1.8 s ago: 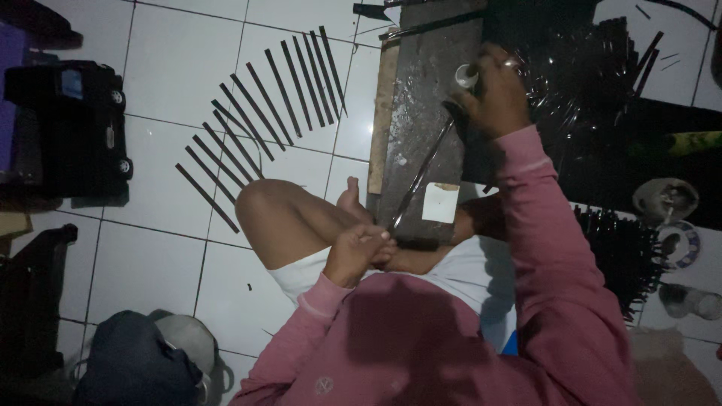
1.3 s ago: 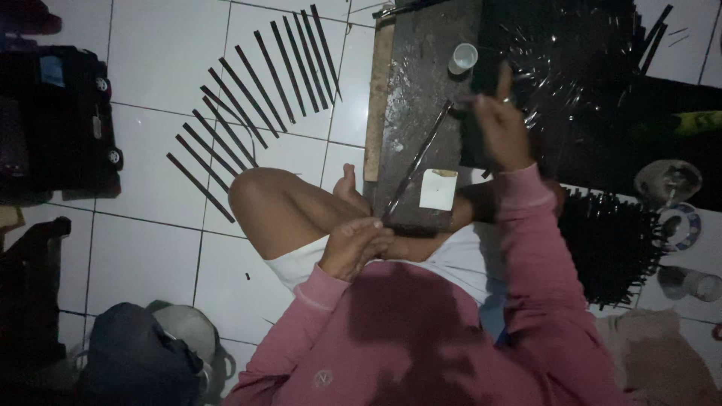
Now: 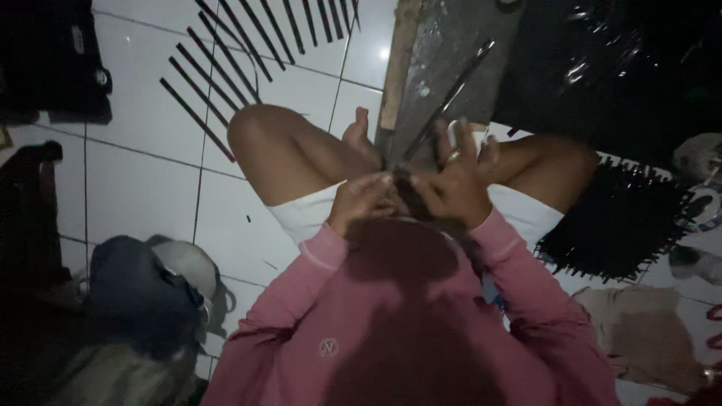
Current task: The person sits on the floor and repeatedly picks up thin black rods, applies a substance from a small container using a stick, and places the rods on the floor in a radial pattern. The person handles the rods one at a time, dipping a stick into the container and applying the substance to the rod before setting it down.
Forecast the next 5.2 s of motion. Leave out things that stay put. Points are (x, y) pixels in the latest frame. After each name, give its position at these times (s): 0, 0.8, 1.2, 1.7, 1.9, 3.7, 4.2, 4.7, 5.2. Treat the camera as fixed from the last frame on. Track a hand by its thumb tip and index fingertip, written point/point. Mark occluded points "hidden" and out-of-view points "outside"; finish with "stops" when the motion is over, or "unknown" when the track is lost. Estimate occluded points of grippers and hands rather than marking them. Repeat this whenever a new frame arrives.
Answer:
thin black rod: (444, 104) (445, 106) (443, 105) (438, 108) (435, 113) (189, 123) stops
left hand: (387, 178)/(394, 176) (383, 176)/(396, 182) (388, 180)/(395, 183) (386, 180)/(392, 183) (386, 182)/(391, 186) (218, 170)/(225, 172) (267, 127)/(252, 113) (393, 91)/(387, 81) (394, 59)/(393, 81)
right hand: (415, 178)/(407, 162) (408, 186)/(399, 169) (432, 147)/(427, 121) (461, 103)/(455, 83) (493, 71)/(489, 54) (493, 126)/(502, 115) (524, 118)/(563, 84) (586, 102)/(632, 83) (639, 30)/(721, 8)

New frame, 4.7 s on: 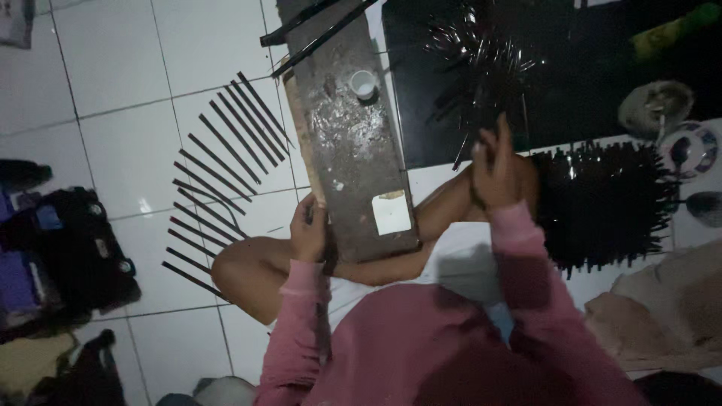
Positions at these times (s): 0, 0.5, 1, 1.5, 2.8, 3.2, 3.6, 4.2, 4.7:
thin black rod: hidden hidden hidden (400, 186) (356, 201) (355, 203) (357, 207) (360, 198) (360, 201)
left hand: (320, 204)/(316, 196) (310, 180)/(320, 194) (292, 211)/(294, 209) (310, 230)/(339, 232) (343, 270)/(350, 262) (344, 273)/(352, 266) (344, 275)/(351, 269) (348, 273)/(357, 267) (347, 279)/(358, 271)
right hand: (477, 146)/(506, 114) (496, 66)/(548, 24) (493, 80)/(541, 38) (429, 174)/(452, 147) (358, 107)/(360, 89) (352, 114)/(359, 96) (372, 150)/(368, 148) (369, 206)/(362, 193) (367, 269)/(354, 256)

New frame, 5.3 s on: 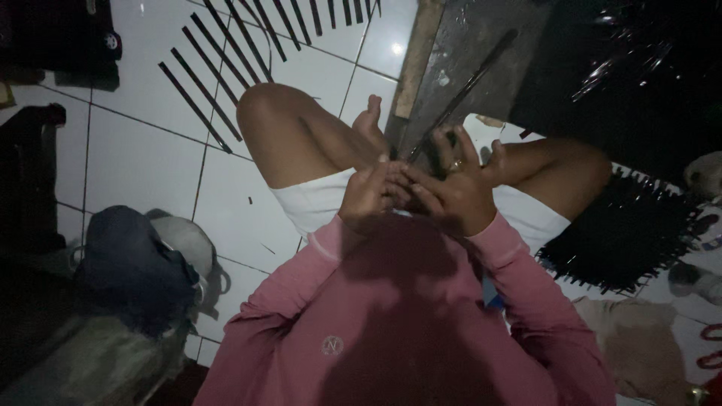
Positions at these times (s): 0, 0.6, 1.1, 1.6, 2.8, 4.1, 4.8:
thin black rod: (460, 95) (448, 101) (365, 73) (196, 93) (190, 96) (194, 111) (194, 111)
left hand: (389, 163)/(404, 170) (398, 167)/(404, 167) (289, 154)/(298, 147) (176, 131)/(179, 127) (216, 100)/(229, 100) (366, 119)/(364, 111) (362, 125)/(366, 129)
right hand: (415, 180)/(408, 162) (516, 53)/(512, 37) (553, 43)/(587, 3) (539, 66)/(557, 43) (602, 36)/(657, 10) (653, 53)/outside (676, 57)/outside

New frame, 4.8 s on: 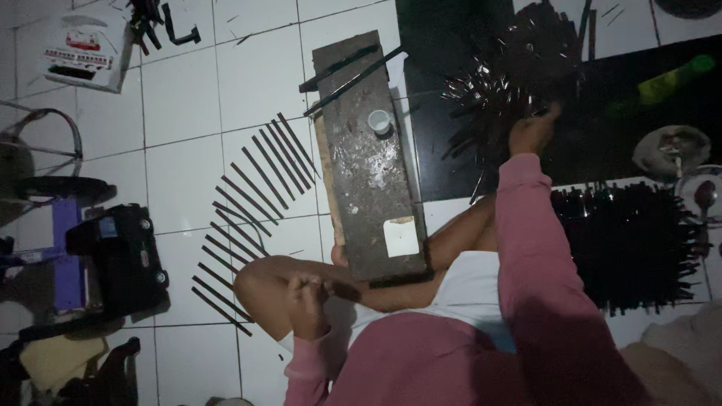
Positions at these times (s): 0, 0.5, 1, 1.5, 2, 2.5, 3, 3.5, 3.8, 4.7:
thin black rod: hidden hidden hidden (363, 237) (366, 224) (365, 227) (369, 222) stops
left hand: (312, 281)/(318, 281) (328, 271)/(336, 276) (356, 253)/(355, 242) (348, 282)/(356, 270) (352, 289)/(356, 277) (349, 295)/(354, 279) (354, 292)/(357, 283) stops
right hand: (525, 117)/(567, 88) (509, 90)/(558, 54) (519, 89)/(568, 58) (371, 245)/(363, 219) (372, 179)/(367, 147) (369, 136)/(371, 124) (373, 135)/(380, 130) (386, 178)/(380, 171) (381, 201)/(377, 196) (365, 289)/(350, 277)

